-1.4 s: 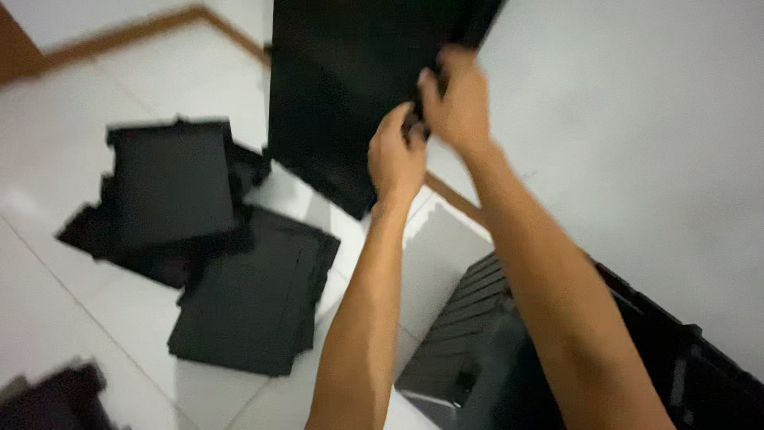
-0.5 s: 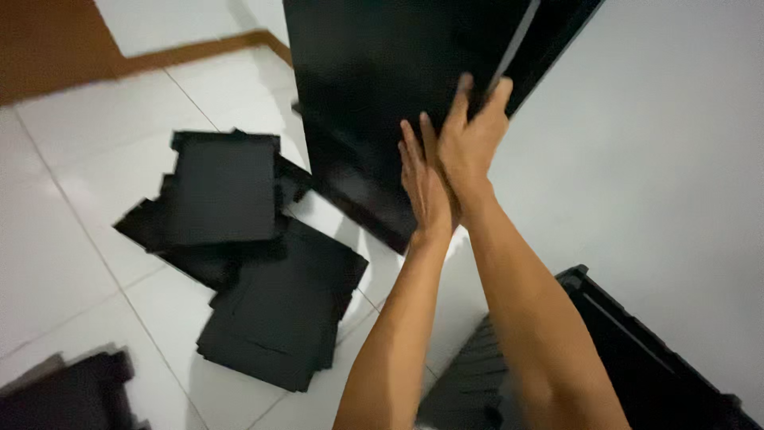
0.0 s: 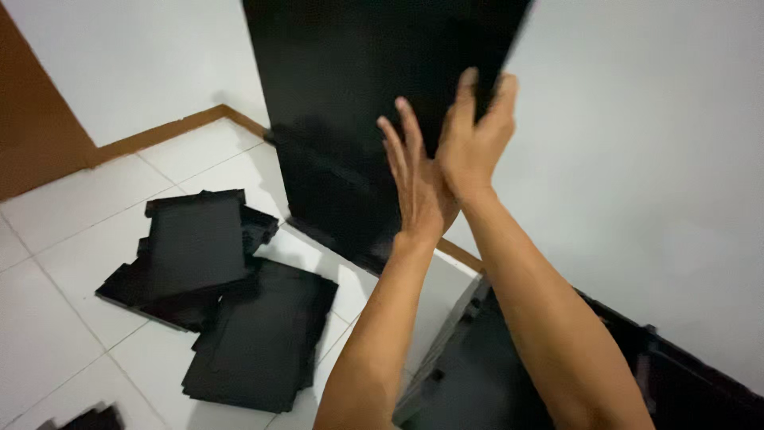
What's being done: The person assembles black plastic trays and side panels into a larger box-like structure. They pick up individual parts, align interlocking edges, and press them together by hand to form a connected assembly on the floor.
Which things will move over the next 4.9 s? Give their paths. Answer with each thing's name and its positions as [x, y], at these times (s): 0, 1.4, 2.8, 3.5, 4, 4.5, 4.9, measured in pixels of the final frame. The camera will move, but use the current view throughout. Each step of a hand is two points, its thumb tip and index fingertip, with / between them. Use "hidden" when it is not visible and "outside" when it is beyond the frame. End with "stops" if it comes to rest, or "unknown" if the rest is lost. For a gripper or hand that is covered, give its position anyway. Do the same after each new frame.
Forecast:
long black plastic tray: [388, 78] outside [694, 226] [716, 204] [739, 181] outside outside
left hand: [478, 162]/[444, 108] [723, 241]/outside [564, 145]/[526, 64] [598, 138]/[515, 77] [657, 202]/[716, 147] [671, 186]/[691, 123] [732, 216]/[707, 145]
right hand: [469, 75]/[472, 90] outside unknown

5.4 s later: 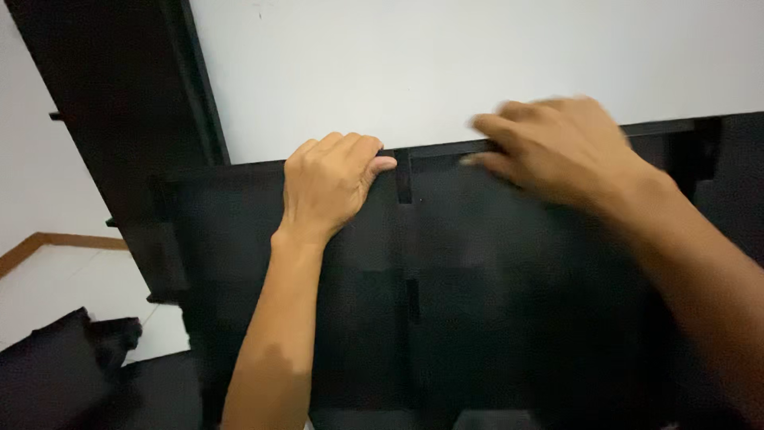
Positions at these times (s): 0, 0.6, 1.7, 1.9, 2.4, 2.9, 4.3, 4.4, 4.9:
long black plastic tray: [507, 275] [512, 292] [503, 276] [506, 278] [502, 272] [501, 270] [505, 292] [509, 290] [481, 277]
left hand: [397, 153]/[373, 153] [406, 170]/[389, 176] [442, 263]/[415, 211] [441, 256]/[427, 213] [432, 244]/[430, 213] [432, 245]/[428, 216] [316, 257]/[303, 232] [316, 257]/[305, 232] [305, 251]/[309, 242]
right hand: [477, 162]/[487, 125] [479, 181]/[502, 177] [481, 362]/[472, 296] [519, 389]/[477, 330] [516, 365]/[475, 327] [528, 361]/[479, 330] [442, 314]/[457, 283] [442, 296]/[462, 263] [455, 266]/[457, 240]

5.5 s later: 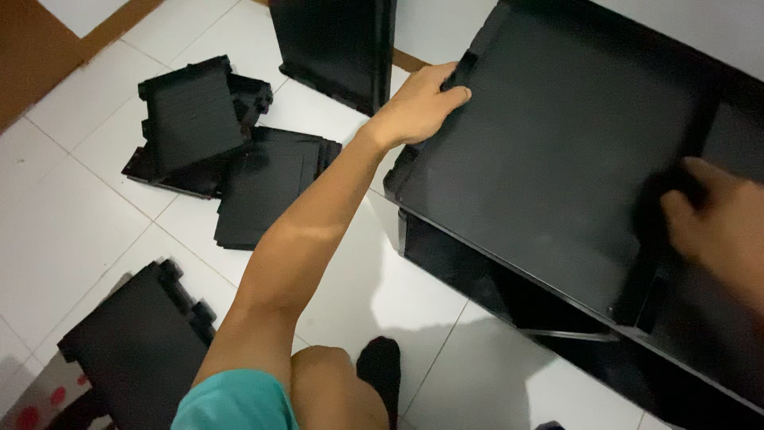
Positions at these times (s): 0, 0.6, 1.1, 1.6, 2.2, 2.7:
long black plastic tray: [663, 215] [670, 220] [671, 224] [677, 225] [719, 247] [706, 242]
left hand: [468, 89]/[466, 81] [466, 109]/[455, 91] [464, 116]/[457, 97] [470, 117]/[463, 92] [489, 84]/[485, 73] [500, 43]/[504, 43]
right hand: [671, 197]/[697, 166] [679, 204]/[709, 173] [667, 208]/[697, 176] [668, 206]/[699, 177] [671, 215]/[694, 181] [614, 130]/[647, 84]

